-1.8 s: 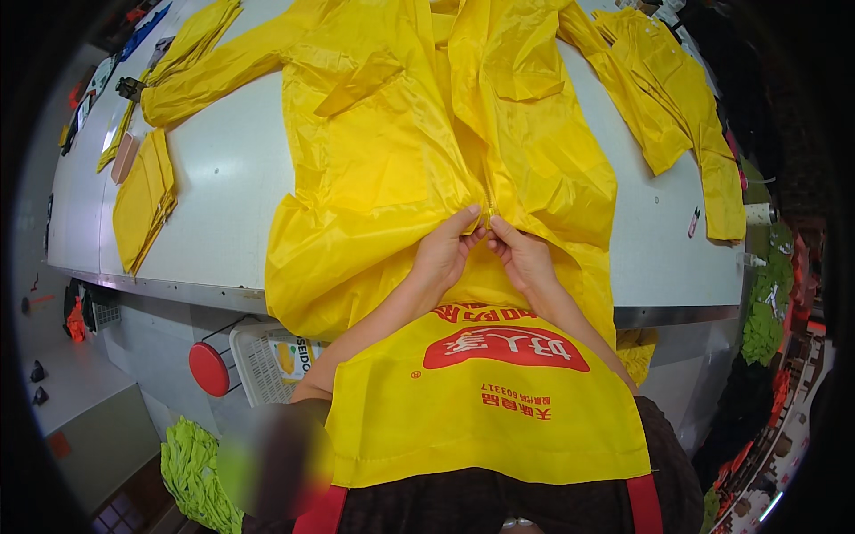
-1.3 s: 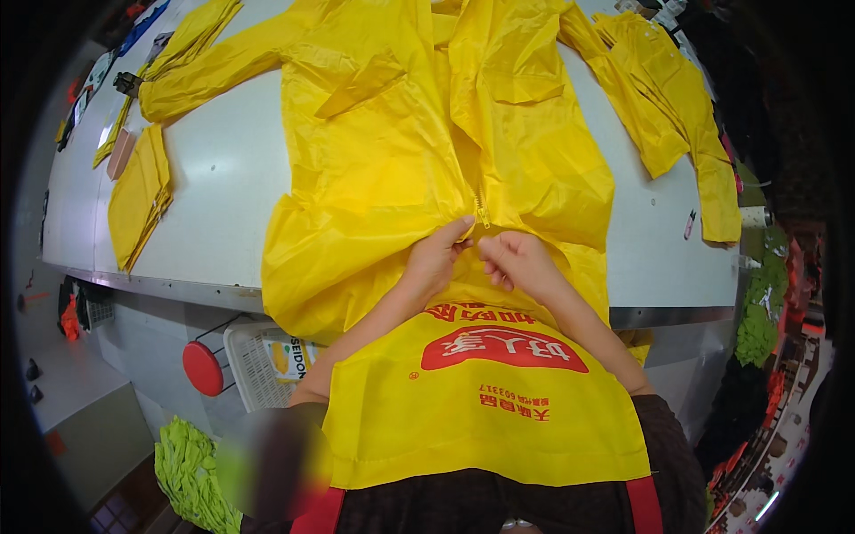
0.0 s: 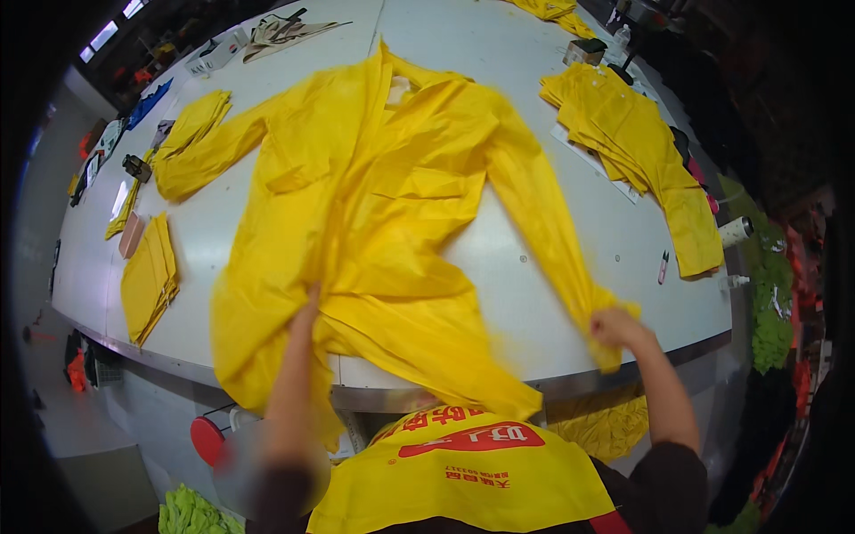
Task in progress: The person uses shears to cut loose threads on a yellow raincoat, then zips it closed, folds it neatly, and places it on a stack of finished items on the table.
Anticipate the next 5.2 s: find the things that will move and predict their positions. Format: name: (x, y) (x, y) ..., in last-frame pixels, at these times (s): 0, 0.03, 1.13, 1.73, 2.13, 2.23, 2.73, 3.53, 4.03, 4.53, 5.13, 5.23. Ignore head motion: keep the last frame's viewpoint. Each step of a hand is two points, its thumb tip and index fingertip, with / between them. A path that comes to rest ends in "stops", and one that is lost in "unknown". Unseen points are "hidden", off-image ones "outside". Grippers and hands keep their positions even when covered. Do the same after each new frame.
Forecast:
yellow raincoat: (363, 227) (345, 232) (445, 261) (400, 269) (362, 287) (359, 287) (393, 279) (425, 272) (427, 264) (425, 265) (403, 267) (396, 265)
left hand: (316, 291)/(309, 283) (287, 291)/(293, 282) (247, 294)/(249, 293) (274, 315)/(274, 303) (273, 321)/(276, 300) (271, 320)/(273, 298) (264, 306)/(267, 295) (369, 259)/(362, 241) (494, 259)/(492, 253) (489, 261)/(487, 256) (494, 259)/(488, 253) (485, 264)/(481, 256)
right hand: (603, 321)/(602, 319) (597, 346)/(596, 345) (662, 213)/(666, 207) (469, 266)/(473, 249) (456, 331)/(452, 327) (433, 336)/(435, 330) (361, 293)/(369, 294) (564, 274)/(562, 257) (577, 249)/(576, 244) (577, 242)/(579, 241) (579, 240)/(586, 240) (580, 230)/(584, 229)

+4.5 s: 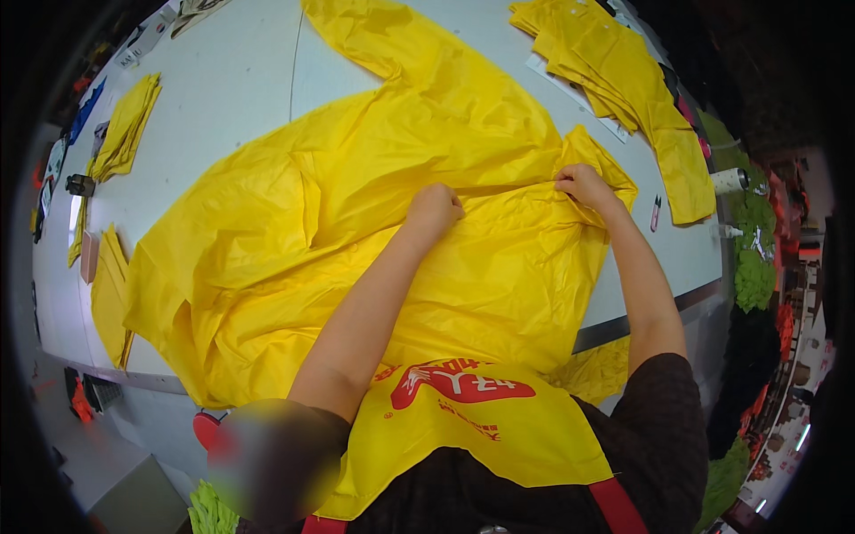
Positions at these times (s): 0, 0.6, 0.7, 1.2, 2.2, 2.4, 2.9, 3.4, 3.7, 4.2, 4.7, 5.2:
yellow raincoat: (385, 227) (362, 231) (353, 232) (315, 267) (319, 258) (323, 257) (322, 267) (353, 246) (350, 249) (344, 256) (344, 246) (349, 244)
left hand: (458, 215)/(455, 209) (463, 211)/(456, 204) (454, 219)/(447, 210) (274, 298)/(272, 290) (275, 281)/(267, 283) (275, 282)/(265, 282) (278, 294)/(271, 293) (227, 264)/(223, 258) (176, 286)/(177, 281) (277, 314)/(273, 306) (270, 274)/(266, 271) (275, 271)/(272, 278)
right hand: (557, 184)/(560, 183) (559, 181)/(567, 181) (560, 170)/(565, 169) (358, 255)/(353, 246) (373, 248)/(377, 242) (374, 248)/(379, 242) (417, 219)/(427, 217) (476, 194)/(485, 193) (473, 195)/(482, 193) (319, 288)/(294, 276) (282, 268)/(288, 265) (282, 264)/(292, 256)

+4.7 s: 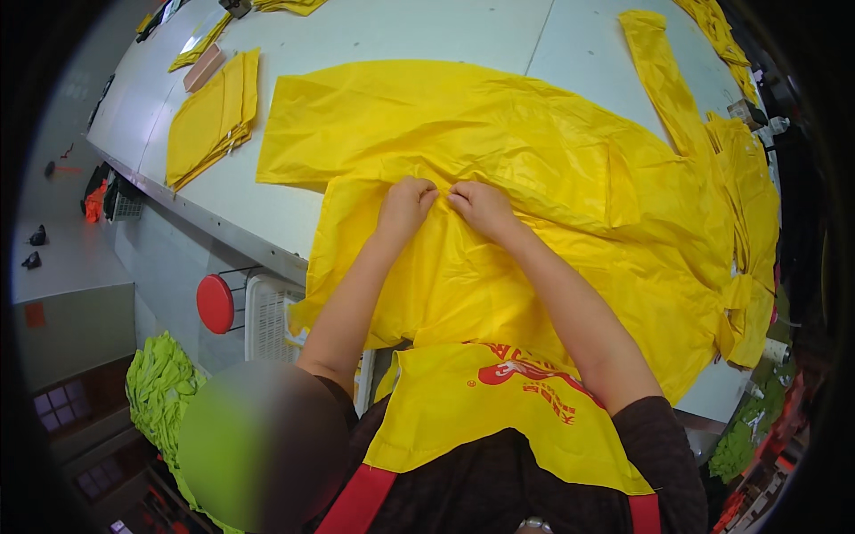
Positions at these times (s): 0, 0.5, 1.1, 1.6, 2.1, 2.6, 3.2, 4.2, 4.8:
yellow raincoat: (521, 216) (516, 217) (528, 221) (576, 247) (557, 285) (374, 314) (633, 184) (568, 145) (491, 167)
left hand: (434, 195)/(430, 189) (432, 194)/(422, 198) (330, 169)/(319, 162) (612, 383)/(626, 333) (488, 409)/(510, 386) (142, 350)/(145, 343) unknown
right hand: (452, 197)/(454, 197) (446, 193)/(455, 192) (660, 354)/(681, 356) (647, 342)/(662, 318) (666, 271)/(700, 269) outside/(540, 524) (721, 394)/(721, 368) (699, 381)/(697, 368) (669, 399)/(677, 389)

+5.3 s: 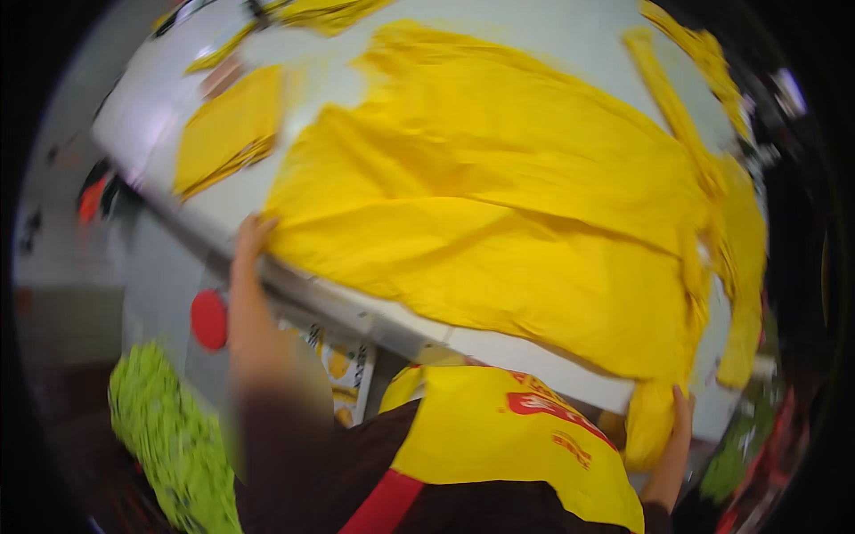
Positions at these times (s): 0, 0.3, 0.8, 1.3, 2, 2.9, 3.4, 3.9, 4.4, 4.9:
yellow raincoat: (514, 214) (554, 212) (583, 92) (585, 169) (608, 156) (546, 258) (548, 250) (533, 208) (532, 196) (509, 183)
left hand: (275, 220)/(263, 223) (259, 163)/(265, 173) (167, 134)/(172, 130) (346, 125)/(343, 125) outside (243, 259)/(251, 258) (297, 274)/(275, 263) (314, 164)/(303, 155) (341, 78)/(330, 90) (345, 62)/(330, 56)
right hand: (676, 387)/(684, 385) (705, 365)/(696, 359) (748, 393)/(743, 380) (724, 400)/(725, 395) (745, 401)/(746, 393) (654, 446)/(653, 442) (686, 385)/(700, 375) (721, 303)/(719, 293) (684, 190)/(679, 173) (681, 181)/(682, 180)

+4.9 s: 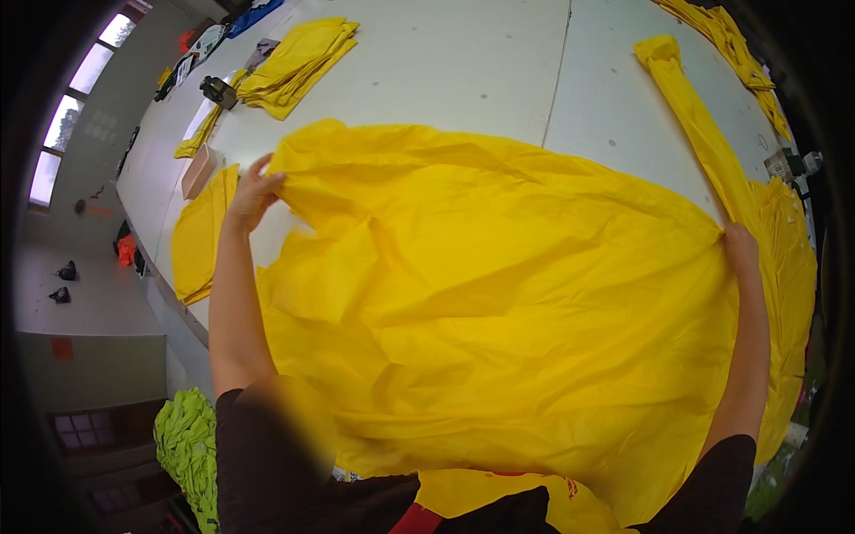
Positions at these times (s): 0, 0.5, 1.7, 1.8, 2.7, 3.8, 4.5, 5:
yellow raincoat: (494, 300) (466, 249) (602, 343) (599, 344) (595, 380) (533, 405) (540, 417) (581, 425)
right hand: (731, 236)/(731, 235) (768, 209)/(769, 215) (690, 375)/(715, 355) (697, 379)/(724, 366) (663, 472)/(687, 470) (603, 513)/(612, 504) (618, 504)/(631, 485) (709, 472)/(719, 456)

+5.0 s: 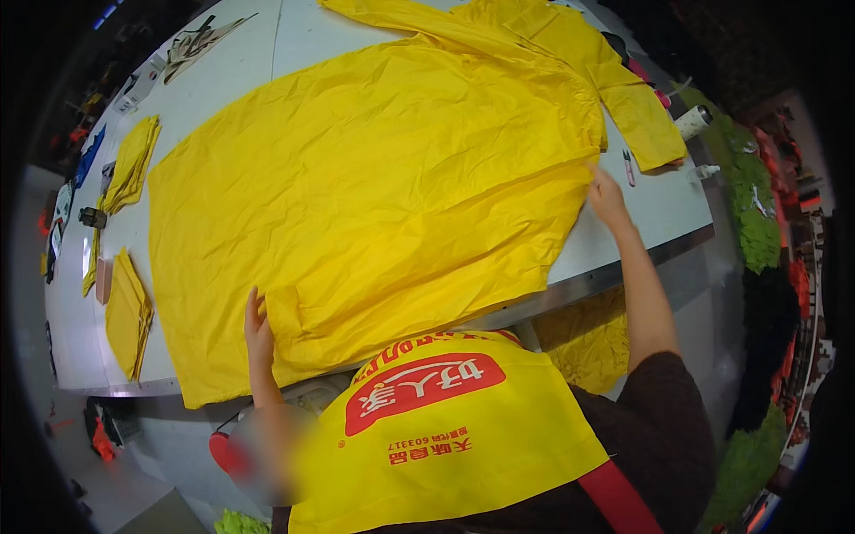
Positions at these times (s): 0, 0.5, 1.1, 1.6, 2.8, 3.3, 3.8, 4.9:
yellow raincoat: (374, 207) (385, 197) (351, 215) (324, 242) (286, 276) (300, 220) (332, 209) (352, 196)
left hand: (267, 306)/(267, 294) (239, 323)/(238, 311) (283, 317)/(261, 309) (268, 321)/(272, 335) (193, 408)/(179, 404) (200, 291)/(188, 294) (205, 356)/(205, 363) (369, 148)/(353, 127)
right hand: (590, 184)/(584, 166) (602, 142)/(606, 144) (601, 120)/(619, 112) (474, 255)/(473, 213) (572, 233)/(553, 220) (489, 146)/(494, 133) (520, 217)/(495, 193) (385, 64)/(380, 46)

